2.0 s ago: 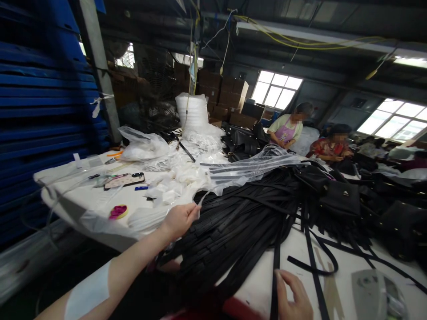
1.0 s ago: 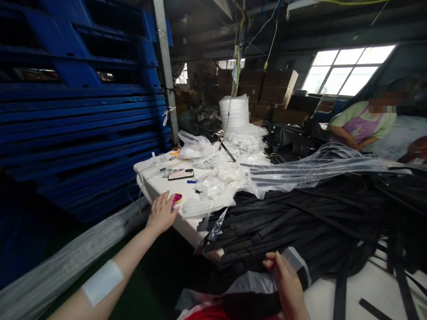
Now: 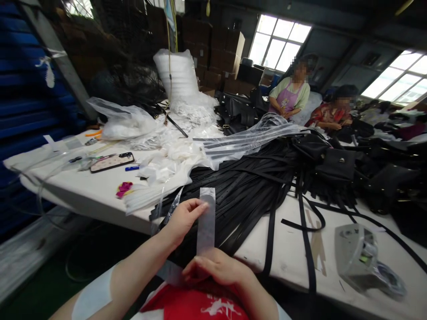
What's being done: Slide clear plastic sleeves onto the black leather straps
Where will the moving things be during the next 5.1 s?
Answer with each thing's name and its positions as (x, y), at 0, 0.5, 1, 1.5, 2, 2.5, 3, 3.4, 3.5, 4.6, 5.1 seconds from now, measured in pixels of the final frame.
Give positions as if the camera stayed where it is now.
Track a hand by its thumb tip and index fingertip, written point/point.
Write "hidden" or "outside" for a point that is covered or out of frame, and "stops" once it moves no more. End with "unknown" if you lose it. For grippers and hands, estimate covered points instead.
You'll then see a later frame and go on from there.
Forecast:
clear plastic sleeve: (206, 233) (206, 239) (205, 244) (206, 247) (205, 247) (215, 245) (215, 224) (189, 243) (186, 249) (212, 265) (218, 259)
clear plastic sleeve: hidden hidden hidden hidden hidden hidden (203, 219) (206, 204) (206, 204) (229, 234) (229, 235)
left hand: (210, 205)/(208, 209) (210, 223)/(206, 228) (205, 223)/(198, 228) (207, 227)/(196, 232) (216, 236)/(205, 238) (205, 173)/(207, 171) unknown
right hand: (197, 258)/(182, 277) (208, 242)/(204, 244) (210, 242)/(210, 253) (212, 244)/(211, 252) (211, 248)/(207, 247) (220, 240)/(214, 243) (226, 189)/(216, 190) (198, 217)/(192, 222) (195, 224)/(189, 230) (219, 264)/(210, 272) unknown

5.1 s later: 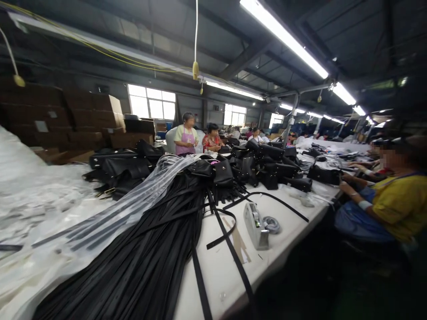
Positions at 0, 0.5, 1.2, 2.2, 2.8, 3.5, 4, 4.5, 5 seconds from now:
pair of black leather straps: hidden hidden hidden (168, 299) (170, 297) outside outside outside outside

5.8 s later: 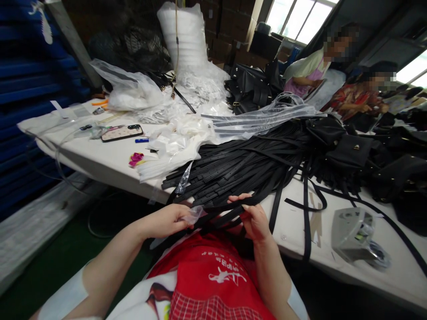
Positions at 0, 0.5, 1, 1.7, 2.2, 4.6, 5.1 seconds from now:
clear plastic sleeve: (193, 214) (204, 213) (209, 212) (225, 205) (231, 209) hidden (216, 223)
pair of black leather straps: (227, 210) (225, 207) (230, 208) (233, 207) (247, 204) (228, 206) (225, 209)
left hand: (192, 223)/(191, 232) (213, 214)/(205, 227) (216, 221)/(211, 227) (230, 212)/(226, 224) (238, 211)/(235, 225) unknown
right hand: (244, 206)/(242, 198) (235, 204)/(229, 199) (253, 204)/(241, 202) (236, 206)/(229, 223) (263, 182)/(259, 189) (238, 188)/(219, 193) (240, 190)/(220, 196)

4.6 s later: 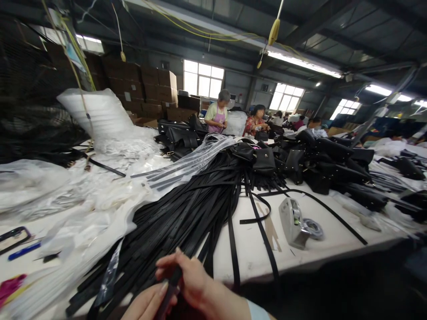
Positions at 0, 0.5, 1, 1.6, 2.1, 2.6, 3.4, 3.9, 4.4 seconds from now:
clear plastic sleeve: hidden (159, 317) (171, 298) (194, 292) (194, 276) (200, 242) (214, 227) (216, 230) (218, 232)
clear plastic sleeve: hidden hidden hidden hidden hidden (203, 242) (216, 229) (218, 232) (219, 234)
pair of black leather straps: (175, 277) (171, 285) (178, 281) (206, 256) (210, 239) (213, 224) (221, 218) (225, 215) (228, 213)
right hand: (178, 248)/(160, 267) (179, 249)/(160, 270) (182, 246)/(164, 274) (215, 222)/(201, 233) (223, 197)/(206, 206) (268, 126)/(265, 151) (304, 113)/(280, 149) unknown

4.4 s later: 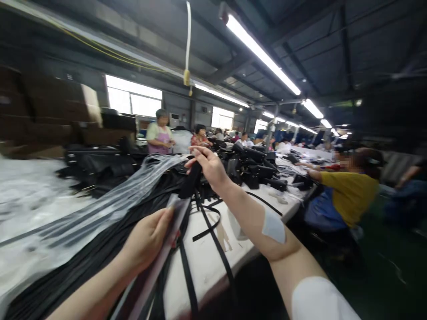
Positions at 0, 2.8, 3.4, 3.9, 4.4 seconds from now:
clear plastic sleeve: (157, 262) (64, 245) stops
clear plastic sleeve: (161, 264) (75, 237) stops
pair of black leather straps: (168, 236) (68, 242) stops
right hand: (192, 148)/(187, 150) (180, 275)/(181, 268) (179, 273)/(180, 269) stops

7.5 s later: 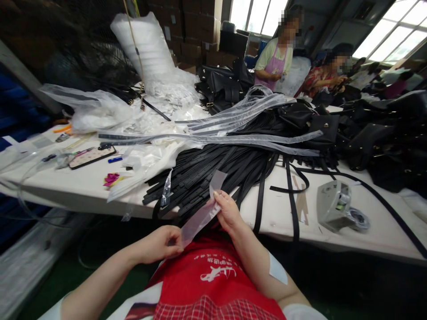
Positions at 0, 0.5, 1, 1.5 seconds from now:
clear plastic sleeve: (199, 220) (201, 207) (195, 209) (205, 207)
clear plastic sleeve: (216, 182) (206, 231) (210, 233) (214, 224)
left hand: (185, 250)/(179, 253) (202, 196)/(202, 195) (200, 197)/(192, 203) (205, 200)/(201, 202)
right hand: (214, 194)/(213, 195) (204, 207)/(204, 212) (218, 204)/(205, 208) (222, 197)/(213, 199)

